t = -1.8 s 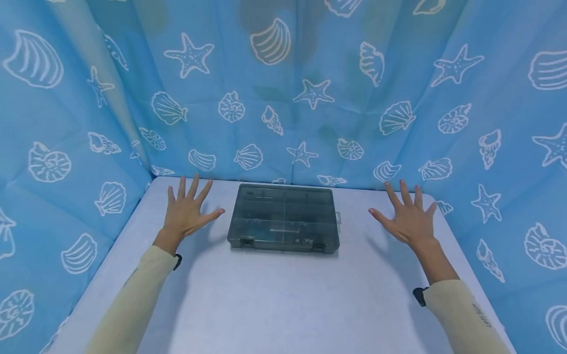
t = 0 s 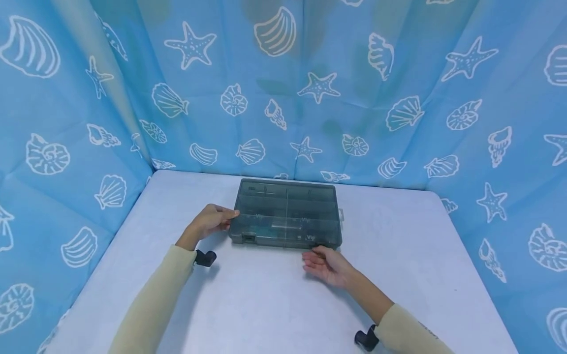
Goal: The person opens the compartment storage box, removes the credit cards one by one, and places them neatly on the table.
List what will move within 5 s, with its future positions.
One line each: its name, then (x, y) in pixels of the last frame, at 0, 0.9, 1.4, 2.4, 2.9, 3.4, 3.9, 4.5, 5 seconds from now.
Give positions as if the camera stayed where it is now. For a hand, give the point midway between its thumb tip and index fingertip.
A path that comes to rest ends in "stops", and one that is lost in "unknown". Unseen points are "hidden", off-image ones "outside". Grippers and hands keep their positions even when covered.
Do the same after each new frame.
translucent gray compartment box with hinged lid: (286, 213) (287, 214) (286, 214) (287, 214) (286, 214) (290, 199) (289, 194) stops
left hand: (244, 213) (243, 213) (243, 213) (243, 210) (239, 186) (243, 153) (247, 151) (239, 190) (239, 210)
right hand: (309, 248) (248, 235) (247, 242) (340, 228) (350, 200) (354, 154) (350, 151) (322, 200) (320, 212)

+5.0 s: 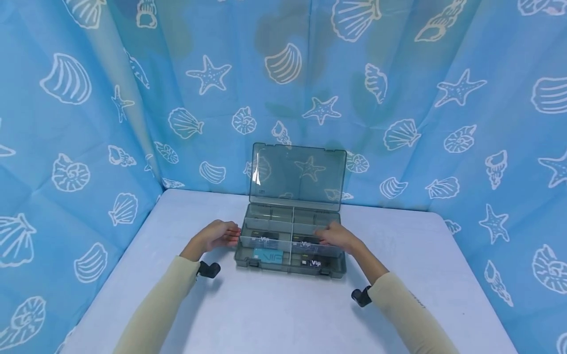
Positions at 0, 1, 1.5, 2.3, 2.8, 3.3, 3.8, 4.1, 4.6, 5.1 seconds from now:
black VIP card: (307, 244) (307, 241) (306, 239) (355, 219) (359, 230) stops
right hand: (323, 230) (321, 235) (322, 233) (369, 213) (373, 222) (368, 222) (366, 224) (362, 214) (328, 245) (315, 253)

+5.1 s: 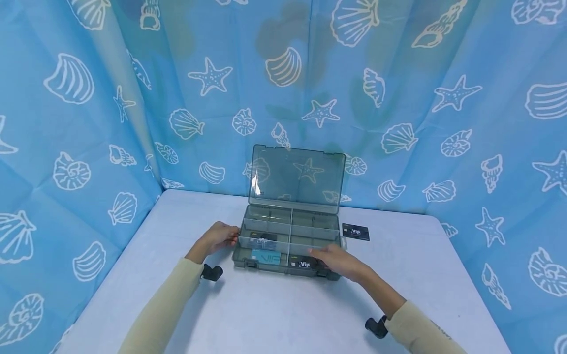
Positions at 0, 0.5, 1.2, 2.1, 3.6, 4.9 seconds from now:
black VIP card: (304, 264) (302, 261) (304, 255) (359, 246) stops
right hand: (313, 253) (322, 244) (322, 246) (375, 240) (369, 244) (272, 230)

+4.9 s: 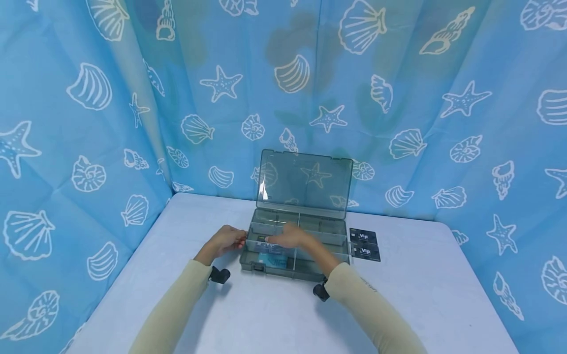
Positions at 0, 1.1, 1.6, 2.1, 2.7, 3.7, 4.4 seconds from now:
black VIP card: (268, 245) (265, 240) (263, 236) (269, 239) (325, 229) (368, 266) (368, 266)
right hand: (280, 233) (276, 223) (278, 232) (282, 229) (340, 221) (383, 257) (374, 260)

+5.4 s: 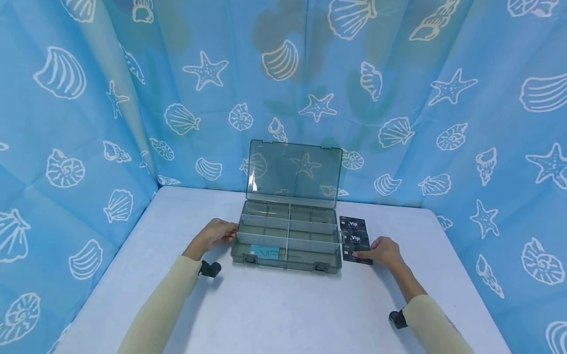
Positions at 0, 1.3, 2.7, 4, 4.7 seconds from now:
teal VIP card: (265, 252) (253, 250) (253, 247) (357, 255) (358, 272)
right hand: (365, 248) (263, 239) (264, 242) (371, 253) (372, 271)

